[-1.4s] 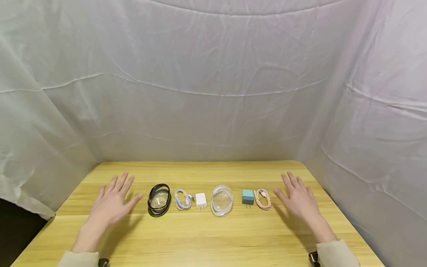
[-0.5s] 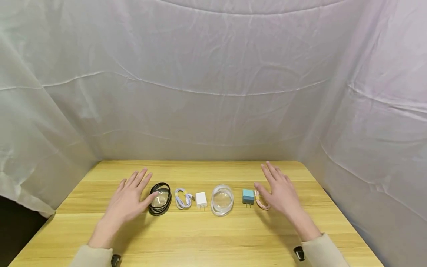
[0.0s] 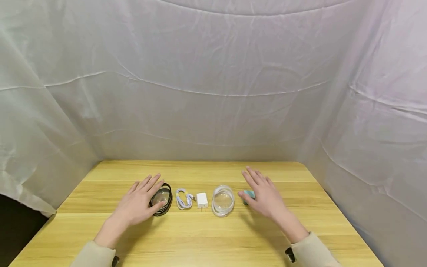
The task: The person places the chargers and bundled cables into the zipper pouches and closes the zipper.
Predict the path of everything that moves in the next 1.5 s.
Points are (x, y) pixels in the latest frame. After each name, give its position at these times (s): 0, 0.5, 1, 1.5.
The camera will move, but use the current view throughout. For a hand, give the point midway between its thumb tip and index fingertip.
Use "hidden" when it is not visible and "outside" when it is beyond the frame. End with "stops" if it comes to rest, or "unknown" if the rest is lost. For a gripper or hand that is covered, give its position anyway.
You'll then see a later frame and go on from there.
left hand: (166, 191) (169, 198) stops
right hand: (242, 182) (225, 190) (211, 194) (197, 196)

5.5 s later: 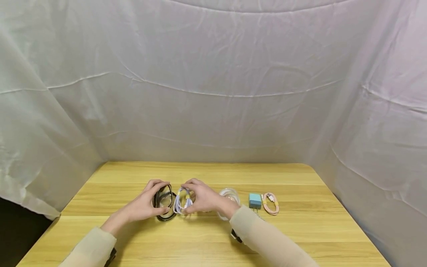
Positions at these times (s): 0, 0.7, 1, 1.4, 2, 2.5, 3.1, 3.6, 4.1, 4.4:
coiled lavender cable: (183, 202) (179, 203) (177, 204) (175, 205) (174, 205) (171, 206) stops
right hand: (183, 199) (178, 200) (177, 202) (175, 202) (171, 208) (175, 206) (177, 211) (178, 210) (187, 198) (199, 197)

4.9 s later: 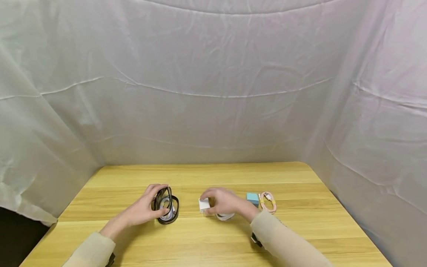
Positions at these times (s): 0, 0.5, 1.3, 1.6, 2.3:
right hand: (203, 206) (202, 207) (199, 205) (200, 204) (195, 200)

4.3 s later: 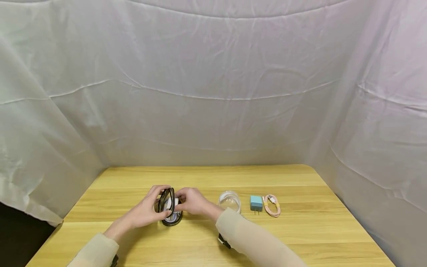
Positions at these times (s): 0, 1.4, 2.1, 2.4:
black-rimmed clear zipper pouch: (169, 207) (172, 209) (173, 209) (178, 208)
left hand: (172, 199) (177, 205) stops
right hand: (174, 206) (185, 200) (183, 203) (188, 203)

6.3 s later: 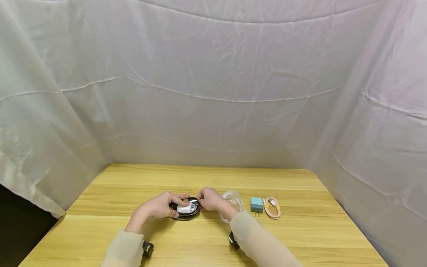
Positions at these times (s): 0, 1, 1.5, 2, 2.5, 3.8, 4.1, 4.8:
right hand: (200, 204) (201, 207) (202, 208) (205, 209) (205, 211) (206, 215) (205, 216) (204, 219)

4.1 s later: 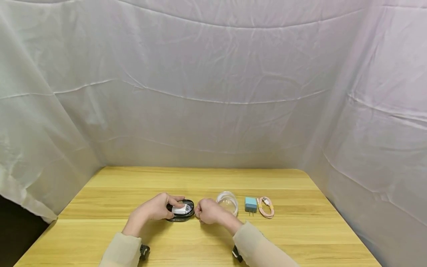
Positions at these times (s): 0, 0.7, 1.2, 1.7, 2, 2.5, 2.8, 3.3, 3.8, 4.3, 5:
coiled lavender cable: (184, 211) (184, 211) (184, 211) (184, 211) (184, 210) (183, 210) (182, 211) (179, 213) (178, 216) stops
right hand: (200, 217) (199, 219) (198, 220) (194, 221) (193, 221) (194, 221) (196, 218) (197, 213) (197, 210) (194, 207) (194, 208)

